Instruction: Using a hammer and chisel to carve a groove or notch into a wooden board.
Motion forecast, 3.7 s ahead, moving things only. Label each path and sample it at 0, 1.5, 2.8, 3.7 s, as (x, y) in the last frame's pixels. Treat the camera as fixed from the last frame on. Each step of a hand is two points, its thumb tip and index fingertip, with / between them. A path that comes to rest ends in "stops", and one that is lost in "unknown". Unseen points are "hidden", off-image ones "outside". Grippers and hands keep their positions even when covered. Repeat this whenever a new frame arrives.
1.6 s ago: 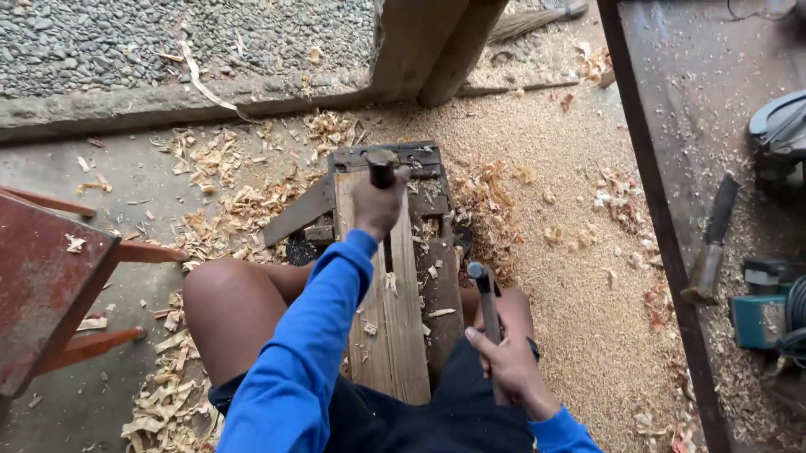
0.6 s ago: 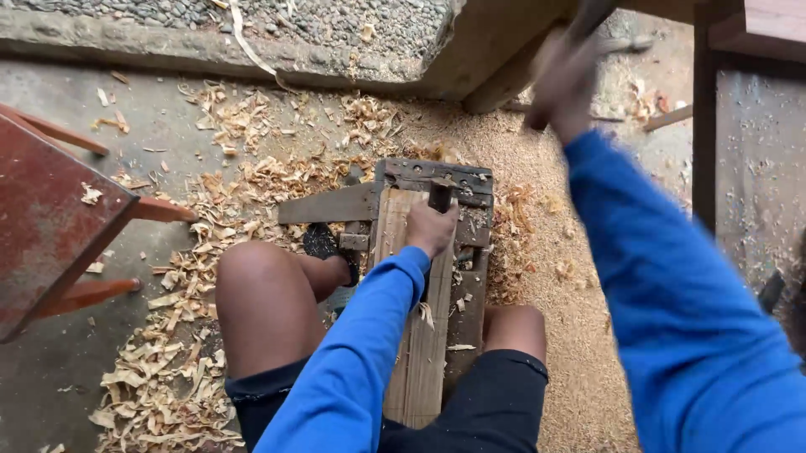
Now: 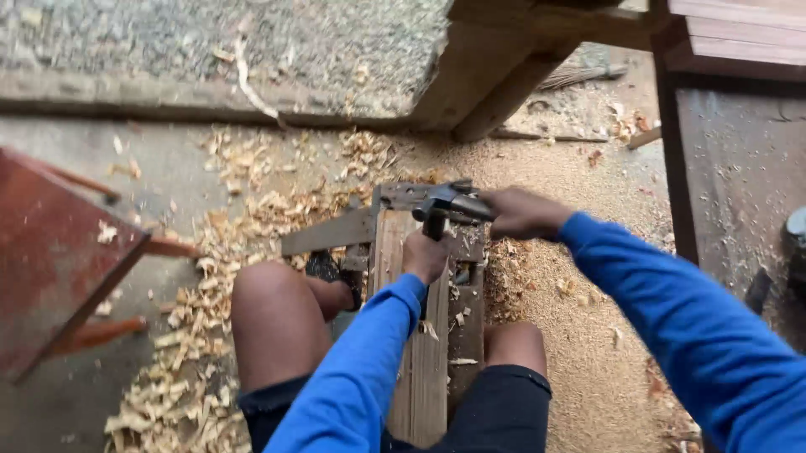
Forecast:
wooden-handled chisel: (433, 230) (425, 250) (448, 311) (444, 319)
claw hammer: (472, 208) (515, 398) (508, 391) (527, 367)
left hand: (449, 232)/(438, 238) (464, 251)/(427, 215) (485, 317)/(468, 318) (467, 317)/(458, 311)
right hand: (478, 223)/(474, 206) (488, 404)/(497, 405) (484, 400)/(495, 404) (515, 383)/(532, 376)

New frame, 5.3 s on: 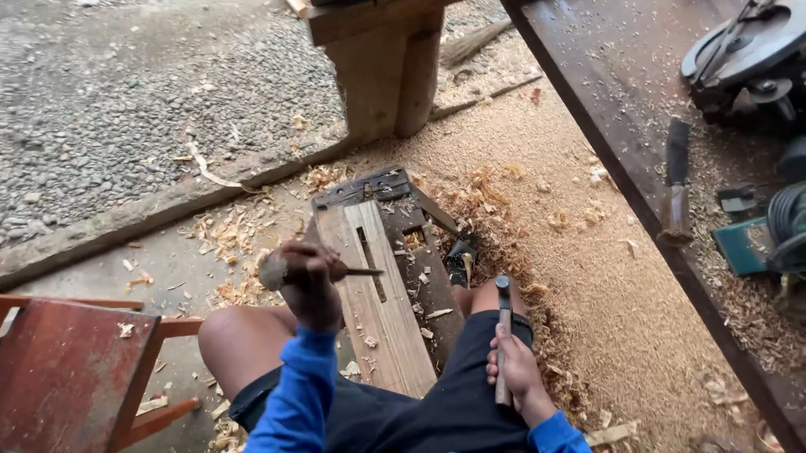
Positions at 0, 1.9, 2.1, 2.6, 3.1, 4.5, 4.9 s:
wooden-handled chisel: (315, 269) (421, 283) (372, 263) (363, 252) (376, 252) (397, 263) (403, 260)
claw hammer: (504, 330) (531, 304) (536, 314) (519, 349) (503, 355) (440, 275) (453, 259)
left hand: (317, 264)/(310, 246) (471, 336)/(490, 326) (404, 263)/(394, 248) (392, 250)/(372, 231) (403, 248)/(389, 233) (425, 257)/(414, 241) (427, 260)/(416, 248)
right hand: (503, 327)/(495, 345) (538, 332)/(529, 315) (520, 323)/(513, 308) (505, 355)/(499, 347) (487, 363)/(484, 353) (432, 292)/(445, 282) (442, 279)/(454, 274)

